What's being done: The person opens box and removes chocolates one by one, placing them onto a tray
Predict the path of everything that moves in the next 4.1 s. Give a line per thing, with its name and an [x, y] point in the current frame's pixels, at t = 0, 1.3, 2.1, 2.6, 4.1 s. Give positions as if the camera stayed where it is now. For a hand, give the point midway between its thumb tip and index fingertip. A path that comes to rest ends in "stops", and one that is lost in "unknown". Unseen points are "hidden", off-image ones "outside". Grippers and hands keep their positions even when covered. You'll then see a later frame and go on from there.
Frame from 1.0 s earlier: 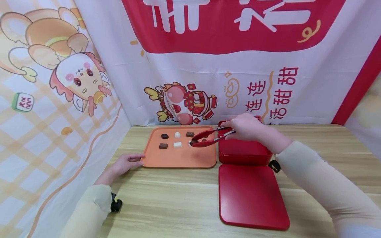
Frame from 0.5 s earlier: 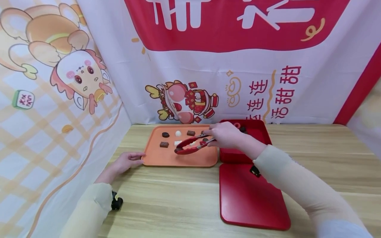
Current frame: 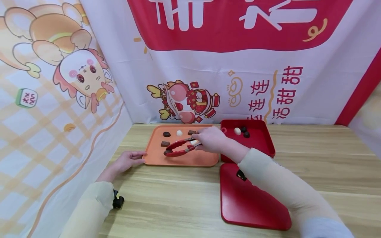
red kitchen tongs: [188, 145] [184, 148] [215, 136] [251, 132] [272, 132]
right hand: [191, 145] [186, 150] [216, 138] [253, 133] [271, 133]

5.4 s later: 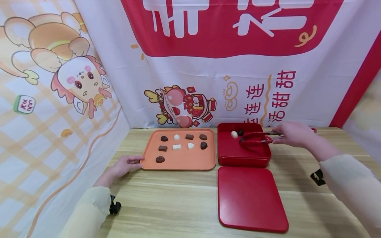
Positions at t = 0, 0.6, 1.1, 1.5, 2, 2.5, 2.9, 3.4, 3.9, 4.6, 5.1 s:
red kitchen tongs: [269, 136] [269, 133] [262, 132] [249, 132] [226, 137] [216, 145] [214, 148] [206, 152] [206, 152] [199, 153] [198, 151]
dark cone-shaped chocolate: [243, 139] [240, 133] [231, 131] [217, 133] [200, 141] [182, 160] [182, 160] [182, 161] [183, 160] [177, 161] [176, 159]
right hand: [268, 139] [270, 134] [264, 133] [251, 133] [233, 138] [220, 145] [218, 148] [209, 152] [209, 153] [204, 154] [201, 151]

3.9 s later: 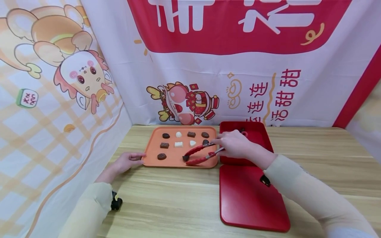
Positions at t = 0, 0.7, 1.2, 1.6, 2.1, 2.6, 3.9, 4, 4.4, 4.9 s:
red kitchen tongs: [209, 150] [201, 151] [200, 149] [199, 149] [202, 148] [202, 149] [218, 143] [223, 140] [242, 132] [264, 130]
dark cone-shaped chocolate: [186, 158] [179, 158] [178, 156] [177, 156] [179, 154] [178, 155] [177, 158] stops
right hand: [211, 151] [206, 152] [203, 149] [203, 151] [205, 150] [206, 151] [220, 142] [225, 140] [246, 132] [266, 132]

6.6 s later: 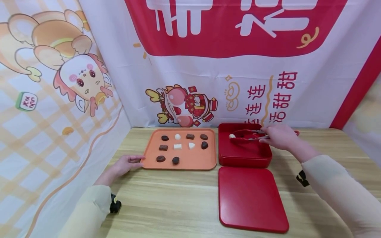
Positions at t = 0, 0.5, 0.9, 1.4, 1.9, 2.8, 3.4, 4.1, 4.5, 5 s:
red kitchen tongs: [257, 135] [258, 134] [264, 131] [260, 132] [245, 136] [221, 147] [216, 151] [219, 148] [235, 146] [251, 146]
oval white chocolate: [232, 136] [233, 134] [236, 130] [228, 132] [215, 137] [193, 153] [192, 158] stops
right hand: [257, 137] [260, 136] [266, 133] [262, 134] [250, 137] [222, 149] [217, 152] [223, 149] [238, 148] [255, 148]

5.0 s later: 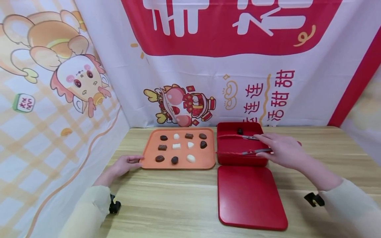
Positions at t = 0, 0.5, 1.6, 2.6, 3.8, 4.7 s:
red kitchen tongs: [249, 145] [269, 140] [263, 133] [262, 134] [264, 132] [253, 135]
round dark chocolate: [240, 132] [240, 132] [240, 132] [239, 133] [236, 131] [223, 135]
right hand: [253, 147] [272, 142] [263, 135] [261, 135] [264, 134] [256, 137]

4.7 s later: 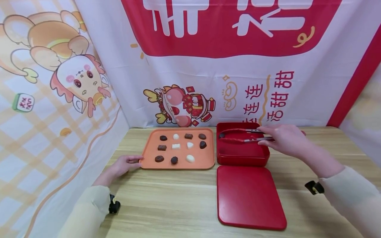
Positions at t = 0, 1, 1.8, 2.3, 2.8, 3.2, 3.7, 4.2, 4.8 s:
red kitchen tongs: [252, 136] [229, 148] [224, 149] [224, 148] [235, 146] [261, 145] [289, 147] [308, 146] [313, 153]
round dark chocolate: [222, 136] [204, 155] [203, 158] stops
right hand: [256, 138] [232, 149] [224, 152] [226, 150] [239, 147] [263, 148] [291, 152] [307, 152] [311, 160]

